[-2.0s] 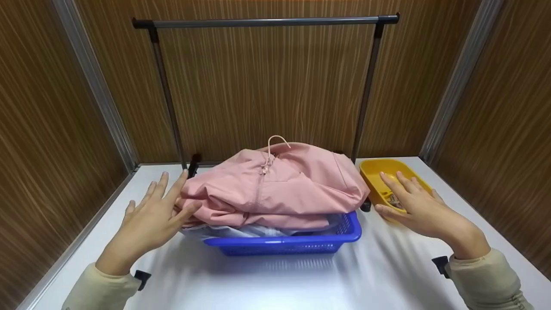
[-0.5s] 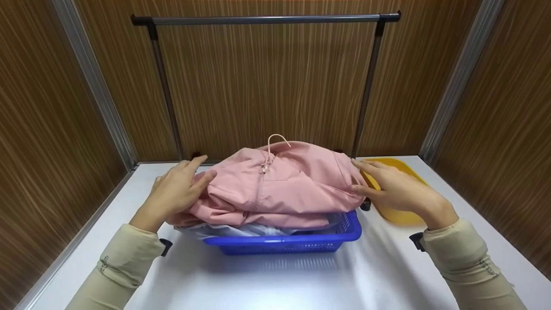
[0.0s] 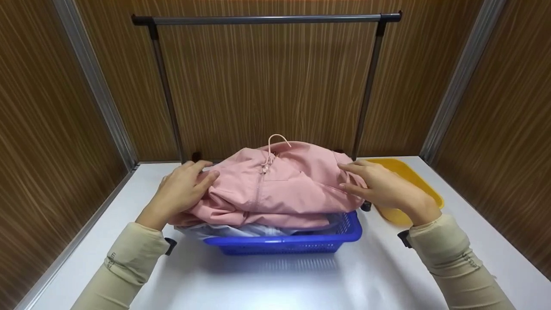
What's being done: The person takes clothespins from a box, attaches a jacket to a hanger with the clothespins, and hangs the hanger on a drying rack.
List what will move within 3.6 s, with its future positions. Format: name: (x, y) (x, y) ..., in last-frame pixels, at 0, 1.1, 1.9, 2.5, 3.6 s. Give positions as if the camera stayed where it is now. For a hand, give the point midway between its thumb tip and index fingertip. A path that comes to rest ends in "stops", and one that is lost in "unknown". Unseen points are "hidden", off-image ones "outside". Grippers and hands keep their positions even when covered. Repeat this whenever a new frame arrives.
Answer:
right hand: (344, 176) (330, 187) (326, 186) (326, 184) (330, 190)

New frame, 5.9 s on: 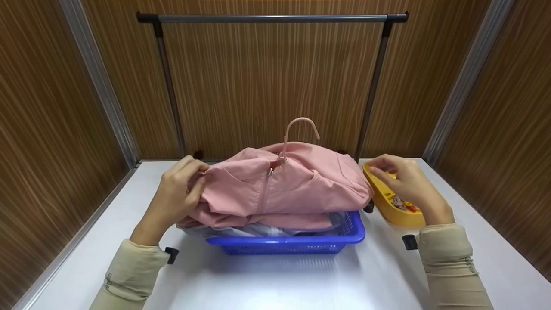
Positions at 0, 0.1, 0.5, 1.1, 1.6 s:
right hand: (373, 168) (378, 168) (387, 172) (391, 180) (391, 188)

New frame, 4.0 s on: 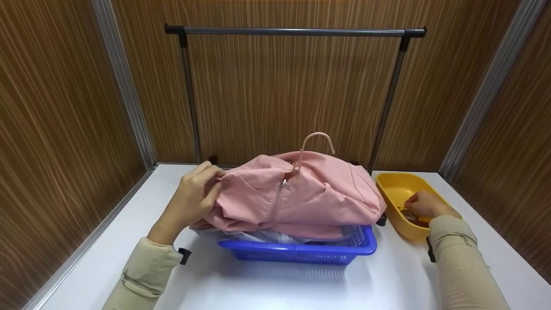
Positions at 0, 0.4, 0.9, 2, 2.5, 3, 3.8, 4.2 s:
yellow clothespin: hidden hidden (413, 210) (416, 207) (413, 204) (408, 193) (405, 186) (404, 180)
right hand: (409, 204) (411, 205) (411, 206) (414, 196) (412, 193) (413, 189) (410, 184) (410, 181)

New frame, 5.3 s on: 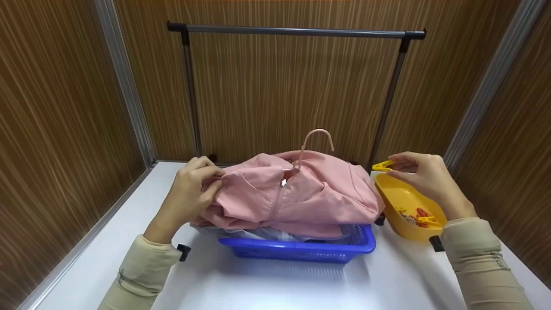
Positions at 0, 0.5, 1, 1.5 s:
yellow clothespin: (383, 166) (371, 163) (362, 162) (358, 162)
right hand: (393, 166) (382, 162) (376, 164) (370, 164)

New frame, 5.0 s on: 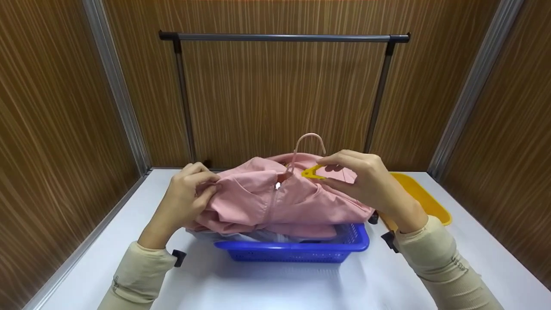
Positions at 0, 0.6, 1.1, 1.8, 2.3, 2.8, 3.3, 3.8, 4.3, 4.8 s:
yellow clothespin: (312, 172) (294, 173) (288, 170) (282, 171) (274, 174) (271, 175) (269, 175) stops
right hand: (323, 173) (306, 172) (302, 170) (293, 172) (284, 174) (282, 174) (281, 172) stops

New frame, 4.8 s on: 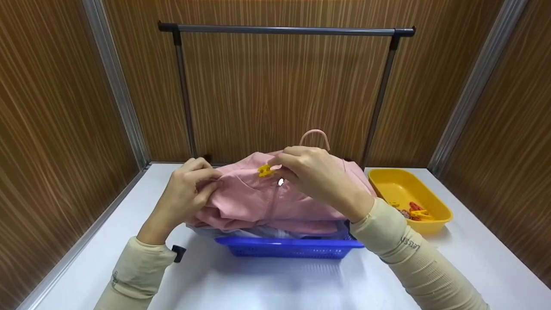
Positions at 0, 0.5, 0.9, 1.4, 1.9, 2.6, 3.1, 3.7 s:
right hand: (277, 168) (277, 168) (270, 166) (271, 166) (278, 167) (307, 164) (344, 158) (382, 154)

